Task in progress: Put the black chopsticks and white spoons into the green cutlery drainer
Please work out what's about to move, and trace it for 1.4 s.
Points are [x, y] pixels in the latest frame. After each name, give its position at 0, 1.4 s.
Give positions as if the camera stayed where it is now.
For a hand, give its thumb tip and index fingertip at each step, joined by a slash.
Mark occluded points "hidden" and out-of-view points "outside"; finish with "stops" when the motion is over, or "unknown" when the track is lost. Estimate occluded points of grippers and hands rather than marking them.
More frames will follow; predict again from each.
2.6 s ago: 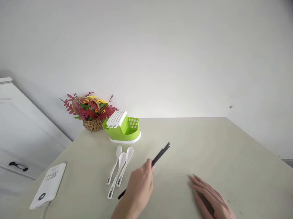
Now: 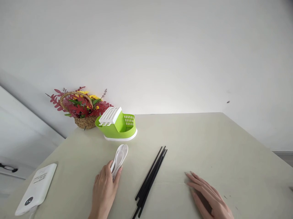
bunch of white spoons: [119, 162] [181, 171]
left hand: [119, 168]/[114, 163] [174, 182]/[174, 174]
right hand: [194, 194]/[187, 181] [205, 190]/[198, 181]

